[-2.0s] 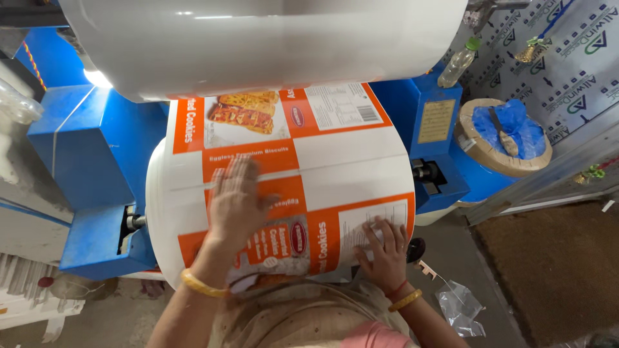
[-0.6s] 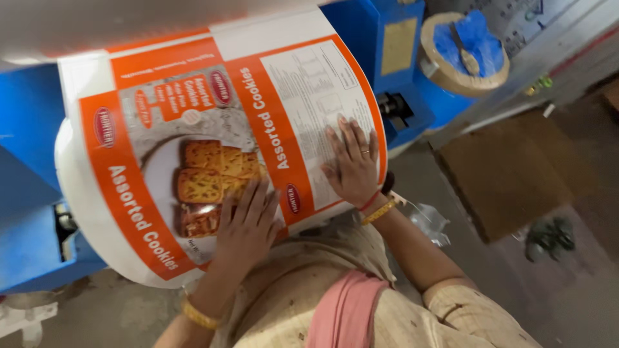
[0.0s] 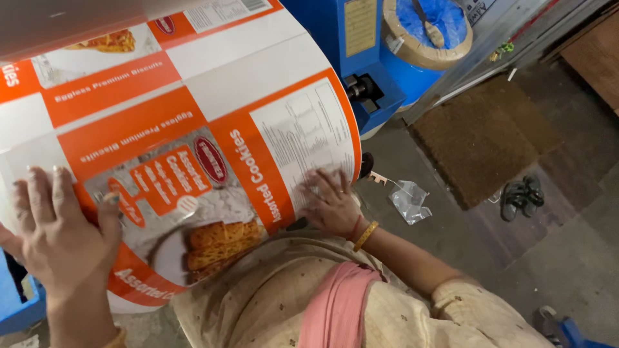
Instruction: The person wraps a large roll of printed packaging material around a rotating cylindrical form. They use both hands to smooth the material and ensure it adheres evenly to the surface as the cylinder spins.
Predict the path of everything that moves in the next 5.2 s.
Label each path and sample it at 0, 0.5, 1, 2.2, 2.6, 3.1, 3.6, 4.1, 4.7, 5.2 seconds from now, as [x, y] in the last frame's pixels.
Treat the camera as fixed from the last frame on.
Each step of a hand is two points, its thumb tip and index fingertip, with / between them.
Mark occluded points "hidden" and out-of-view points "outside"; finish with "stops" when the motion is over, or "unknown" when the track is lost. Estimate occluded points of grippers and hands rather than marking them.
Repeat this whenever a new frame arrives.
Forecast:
large roll of orange and white printed cookie packaging: [184, 159] [209, 154] [172, 166] [190, 155] [205, 147] [197, 141] [212, 153] [182, 145] [200, 144] [206, 145]
left hand: [110, 194]/[66, 172] [170, 247]/[134, 226] [156, 248]/[106, 232] [152, 245]/[104, 224] [172, 259]/[136, 242] [260, 210]/[246, 182] [131, 145]/[100, 113] [103, 236]/[57, 218] [154, 251]/[120, 236] [282, 181]/[260, 134]
right hand: [301, 208]/[300, 182] [224, 158]/[216, 112] [267, 114]/[273, 78] [202, 231]/[175, 206] [231, 112]/[230, 74] [280, 128]/[285, 87] [309, 186]/[315, 156] [215, 228]/[188, 204] [255, 80]/[258, 47] [297, 132]/[303, 95]

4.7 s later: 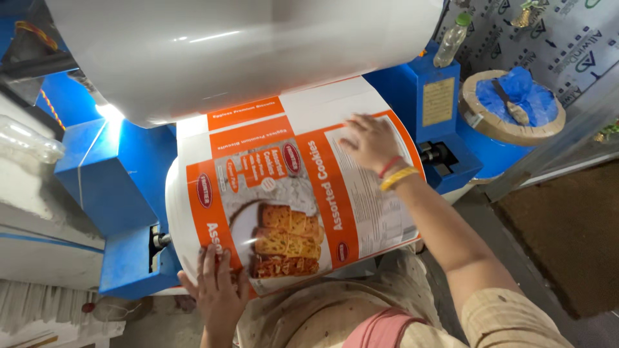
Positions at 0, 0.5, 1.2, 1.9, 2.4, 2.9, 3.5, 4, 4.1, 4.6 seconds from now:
large roll of orange and white printed cookie packaging: [292, 189] [297, 189] [301, 194] [304, 190] [296, 193] [295, 190] [299, 194] [304, 187] [302, 187] [295, 195]
left hand: [245, 269]/[227, 250] [352, 226]/[340, 184] [221, 216]/[186, 193] [234, 270]/[211, 260] [318, 256]/[313, 232] [281, 195]/[259, 165] [245, 256]/[210, 232] [249, 274]/[230, 253] [257, 270]/[237, 249] [339, 234]/[336, 200]
right hand: [339, 144]/[344, 121] [369, 186]/[376, 157] [382, 206]/[388, 179] [296, 174]/[292, 145] [364, 158]/[368, 132] [378, 210]/[387, 181] [331, 220]/[338, 182] [341, 150]/[345, 125] [365, 141]/[370, 119] [383, 187]/[392, 159]

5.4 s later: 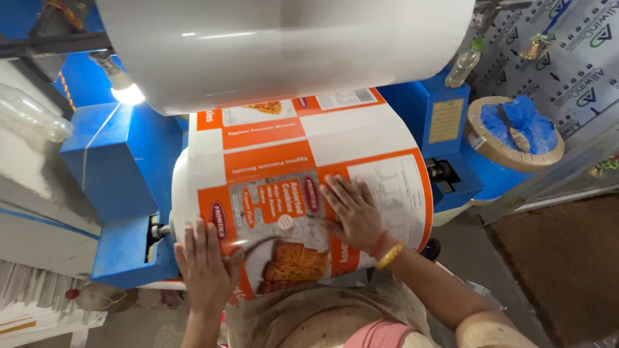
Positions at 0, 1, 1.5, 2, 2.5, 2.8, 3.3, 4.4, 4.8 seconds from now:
left hand: [237, 250]/[210, 227] [343, 258]/[337, 223] [264, 197]/[239, 166] [245, 256]/[221, 233] [275, 279]/[259, 256] [338, 226]/[325, 192] [268, 185]/[245, 157] [271, 301]/[285, 280] [301, 242]/[296, 212]
right hand: [321, 223]/[324, 186] [341, 219]/[349, 185] [354, 263]/[357, 237] [323, 204]/[325, 170] [327, 218]/[332, 186] [337, 246]/[342, 216] [351, 268]/[349, 241] [340, 267]/[345, 240] [355, 284]/[349, 267]

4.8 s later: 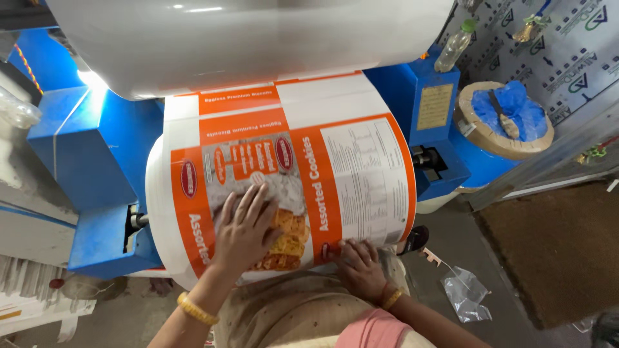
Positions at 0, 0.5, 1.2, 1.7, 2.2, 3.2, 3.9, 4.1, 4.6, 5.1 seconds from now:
large roll of orange and white printed cookie packaging: [282, 179] [281, 185] [286, 184] [278, 182] [279, 181] [280, 181] [287, 182] [290, 204] [281, 175] [281, 183]
left hand: [282, 229]/[276, 198] [302, 185]/[280, 146] [241, 248]/[210, 222] [287, 242]/[277, 215] [282, 204]/[271, 169] [238, 275]/[215, 255] [264, 194]/[236, 162] [221, 209]/[190, 183] [216, 243]/[185, 220] [246, 288]/[229, 263]
right hand: [339, 270]/[332, 253] [335, 247]/[330, 225] [317, 173]/[323, 140] [322, 220]/[332, 186] [336, 257]/[340, 234] [310, 186]/[318, 152] [334, 245]/[335, 217] [346, 268]/[341, 242] [396, 164]/[416, 144] [337, 171]/[345, 143]

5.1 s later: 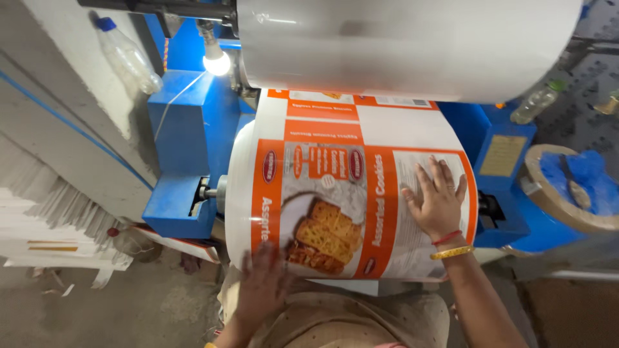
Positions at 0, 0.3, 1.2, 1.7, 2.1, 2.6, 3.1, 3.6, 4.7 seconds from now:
large roll of orange and white printed cookie packaging: [348, 189] [356, 182] [360, 188] [363, 184] [344, 175] [338, 181] [340, 178] [356, 180] [352, 181]
left hand: [290, 276]/[282, 248] [338, 259]/[337, 227] [298, 219]/[280, 186] [301, 258]/[296, 230] [385, 230]/[385, 190] [290, 222]/[270, 189] [296, 260]/[287, 233] [372, 223]/[369, 183] [278, 252]/[265, 227]
right hand: [405, 191]/[420, 167] [375, 213]/[383, 184] [386, 222]/[394, 190] [388, 209]/[401, 181] [390, 220]/[399, 199] [401, 189]/[410, 175] [402, 208]/[415, 187] [390, 229]/[400, 209] [374, 227]/[388, 199]

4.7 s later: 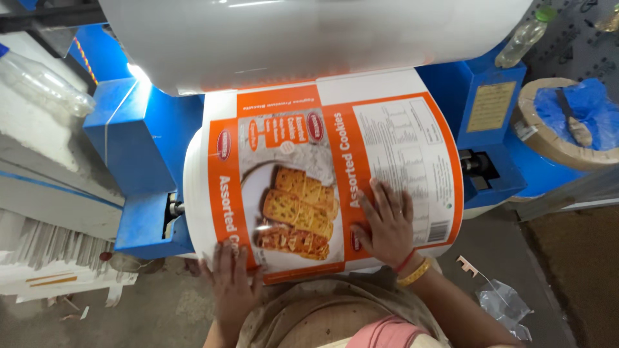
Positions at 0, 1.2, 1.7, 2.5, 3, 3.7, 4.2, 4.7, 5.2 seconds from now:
left hand: [262, 267]/[243, 246] [255, 217]/[228, 190] [264, 257]/[242, 234] [288, 196]/[270, 164] [267, 252]/[247, 228] [353, 248]/[350, 219] [259, 211]/[239, 188] [252, 254]/[234, 234] [344, 256]/[339, 228]
right hand: [353, 223]/[361, 191] [372, 223]/[377, 189] [358, 202]/[367, 166] [374, 272]/[373, 252] [370, 200]/[375, 167] [370, 248]/[378, 217] [376, 268]/[378, 242] [358, 209]/[372, 172] [363, 256]/[371, 227]

